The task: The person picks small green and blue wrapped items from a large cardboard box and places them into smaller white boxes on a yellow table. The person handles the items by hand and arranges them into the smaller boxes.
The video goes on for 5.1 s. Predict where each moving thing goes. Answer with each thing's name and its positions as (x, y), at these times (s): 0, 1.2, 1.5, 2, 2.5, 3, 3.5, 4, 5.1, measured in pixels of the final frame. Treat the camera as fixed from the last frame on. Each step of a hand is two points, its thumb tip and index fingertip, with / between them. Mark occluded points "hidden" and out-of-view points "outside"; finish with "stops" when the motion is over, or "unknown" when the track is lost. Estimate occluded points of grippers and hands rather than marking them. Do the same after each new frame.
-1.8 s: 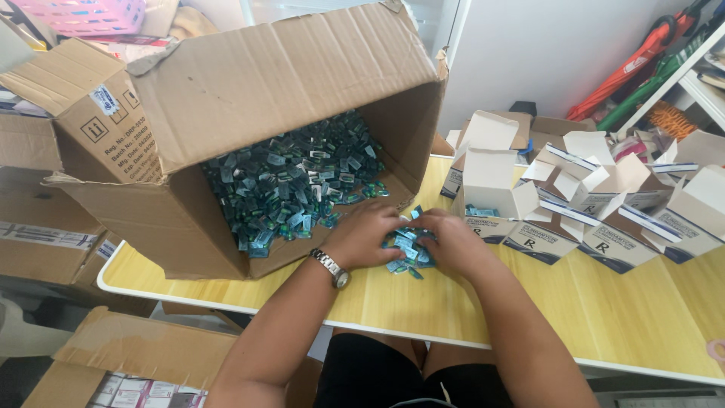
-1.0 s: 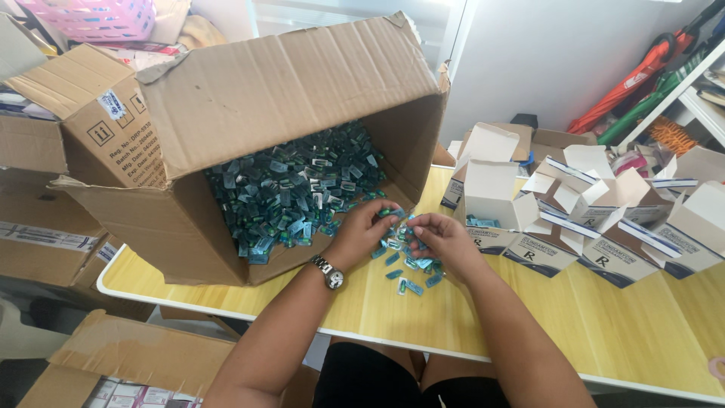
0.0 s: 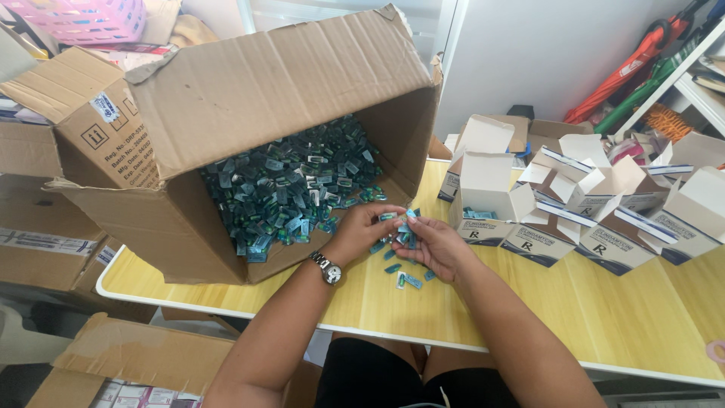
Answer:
bunch of blue-green wrapped items: (406, 229) (408, 230) (515, 173) hidden hidden hidden hidden hidden hidden
bunch of blue-green wrapped items: hidden hidden (416, 244) (416, 244) (413, 229) (415, 227) (416, 235) (422, 234) (438, 250)
left hand: (401, 223)/(406, 214) (399, 221)/(392, 215) (397, 228)/(398, 219) (402, 243)/(415, 230) (405, 243)/(406, 234) (405, 221)/(405, 213) (405, 225)/(418, 212) (404, 231)/(416, 215) (405, 228)/(405, 223)
right hand: (413, 217)/(400, 226) (413, 222)/(403, 219) (492, 174)/(494, 167) (432, 250)/(427, 224) (416, 241)/(416, 231) (426, 220)/(415, 217) (433, 208)/(413, 218) (437, 207)/(410, 213) (435, 266)/(436, 242)

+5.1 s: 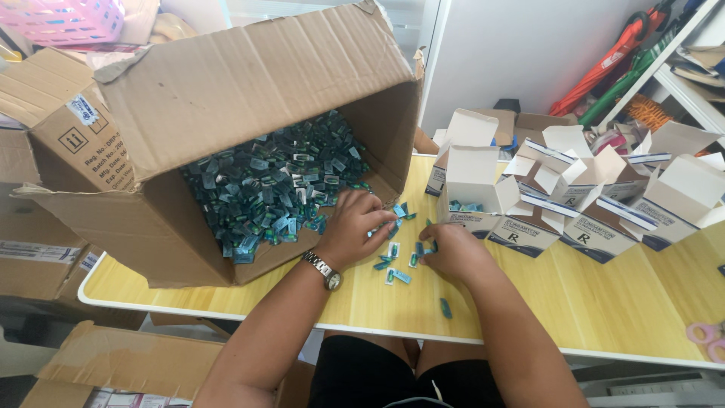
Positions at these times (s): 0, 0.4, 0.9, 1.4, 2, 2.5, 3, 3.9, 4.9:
bunch of blue-green wrapped items: (425, 247) (456, 209) hidden hidden hidden hidden hidden hidden hidden
bunch of blue-green wrapped items: hidden hidden hidden hidden (404, 255) (400, 247) (420, 227) (395, 244) (485, 183)
left hand: (391, 226)/(390, 221) (390, 227)/(388, 223) (387, 228)/(387, 226) (388, 231)/(387, 229) (383, 235)/(388, 232) (383, 233)/(389, 232) (382, 234)/(388, 233) (381, 258)/(376, 253) (375, 213)/(375, 210)
right hand: (422, 263)/(423, 239) (424, 208)/(434, 190) (465, 188)/(471, 157) (434, 275)/(442, 264) (411, 256)/(399, 252) (401, 258)/(402, 246) (431, 226)/(420, 225) (397, 248)/(393, 241) (465, 185)/(466, 176)

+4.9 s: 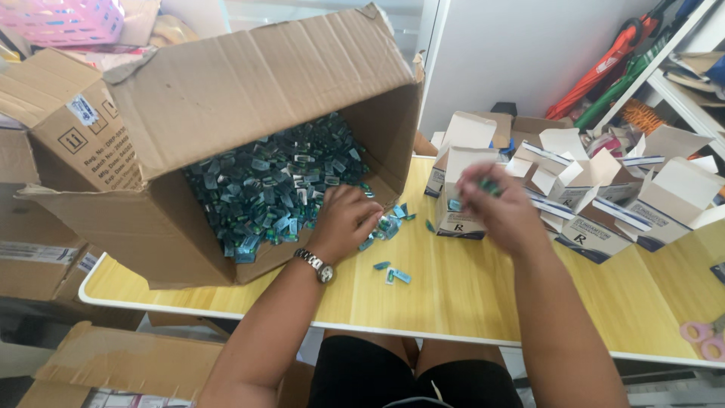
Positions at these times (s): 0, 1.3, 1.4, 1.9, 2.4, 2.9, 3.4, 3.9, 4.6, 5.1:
bunch of blue-green wrapped items: (391, 223) (396, 245) (398, 247) (400, 247) (402, 243) (405, 245) (398, 249) (398, 231) (415, 231) (410, 233)
left hand: (379, 216)/(378, 213) (381, 236)/(379, 230) (384, 238)/(384, 228) (390, 250)/(394, 236) (384, 249)/(379, 247) (383, 247)/(384, 244) (386, 263)/(381, 253) (386, 263)/(381, 251) (387, 254)/(386, 245) (389, 246)/(389, 239)
right hand: (467, 189)/(468, 179) (414, 240)/(396, 225) (416, 234)/(399, 219) (417, 259)/(408, 241) (412, 245)/(412, 242) (399, 260)/(398, 241) (404, 252)/(404, 246) (406, 230)/(404, 231) (416, 218)/(411, 228) (404, 258)/(410, 257)

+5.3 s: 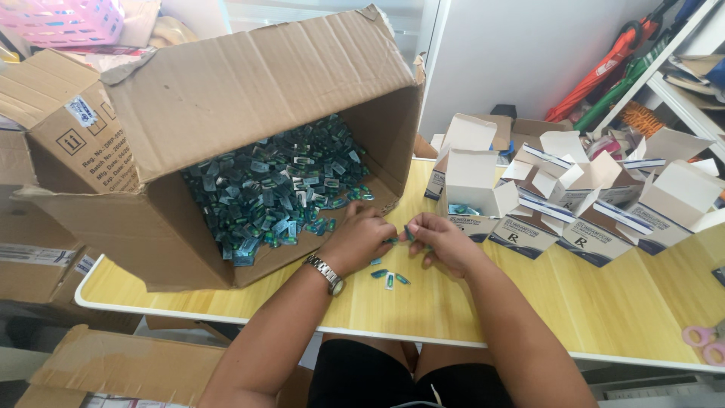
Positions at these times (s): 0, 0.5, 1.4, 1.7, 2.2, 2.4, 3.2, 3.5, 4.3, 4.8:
bunch of blue-green wrapped items: (408, 233) (407, 243) (493, 185) hidden hidden hidden hidden hidden hidden hidden
bunch of blue-green wrapped items: hidden (366, 251) (366, 251) (366, 251) (365, 242) (376, 256) (404, 228) (403, 236) (406, 229) (409, 229)
left hand: (388, 248)/(389, 240) (384, 222)/(384, 212) (382, 213)/(379, 216) (375, 205)/(373, 206) (361, 195)/(359, 198) (365, 198)/(363, 202) (385, 217)/(384, 214) (389, 230)/(393, 222) (397, 263)/(398, 249) (402, 253)/(399, 248)
right hand: (411, 227)/(407, 233) (419, 211)/(401, 220) (484, 181)/(483, 171) (459, 188)/(457, 168) (353, 295)/(346, 253) (365, 271)/(366, 250) (414, 208)/(398, 218) (423, 203)/(388, 215) (434, 195)/(395, 205) (435, 195)/(395, 208)

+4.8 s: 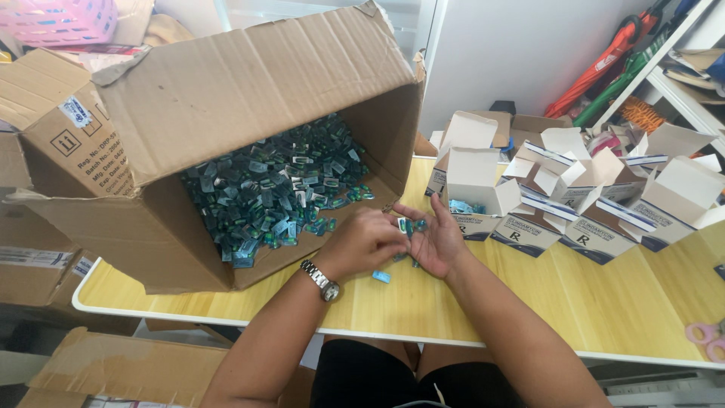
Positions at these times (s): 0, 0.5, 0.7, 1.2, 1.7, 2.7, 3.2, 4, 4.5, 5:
bunch of blue-green wrapped items: (409, 227) (399, 235) (400, 233) (401, 226) (408, 217) (495, 181) hidden hidden hidden hidden
left hand: (402, 252)/(400, 246) (392, 223)/(395, 217) (393, 227)/(396, 223) (375, 215)/(379, 212) (374, 213)/(379, 209) (375, 220)/(380, 217) (378, 224)/(381, 221) (397, 263)/(399, 250) (387, 257)/(385, 242) (374, 258)/(376, 245)
right hand: (435, 192)/(395, 206) (426, 196)/(387, 221) (425, 195)/(383, 218) (434, 192)/(390, 207) (422, 222)/(399, 198) (514, 166)/(505, 150) (461, 178)/(458, 172) (413, 258)/(410, 252) (406, 266)/(392, 246) (421, 268)/(396, 242)

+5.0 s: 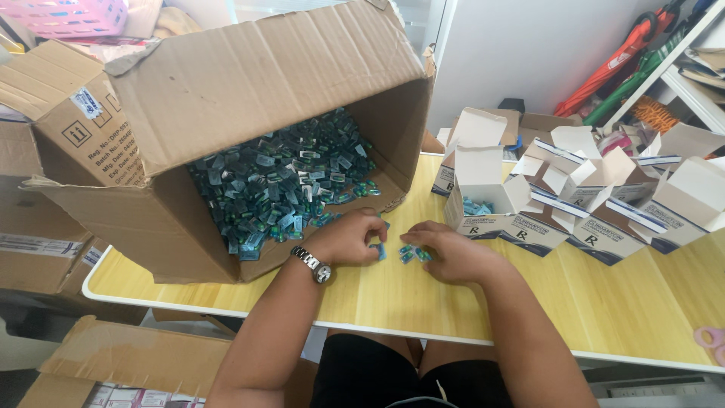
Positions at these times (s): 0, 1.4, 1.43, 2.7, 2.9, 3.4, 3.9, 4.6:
bunch of blue-green wrapped items: (412, 253) (403, 230) (403, 229) (409, 230) (427, 220) hidden hidden hidden
left hand: (378, 255)/(380, 242) (393, 218)/(390, 209) (394, 221)/(392, 211) (399, 227)/(407, 215) (387, 213)/(386, 209) (371, 198)/(369, 195) (347, 183)/(345, 182) (367, 207)/(363, 192)
right hand: (425, 265)/(400, 239) (408, 217)/(396, 222) (411, 218)/(397, 223) (426, 201)/(401, 216) (433, 221)/(427, 207) (472, 183)/(471, 160) (358, 249)/(363, 221) (397, 220)/(390, 217)

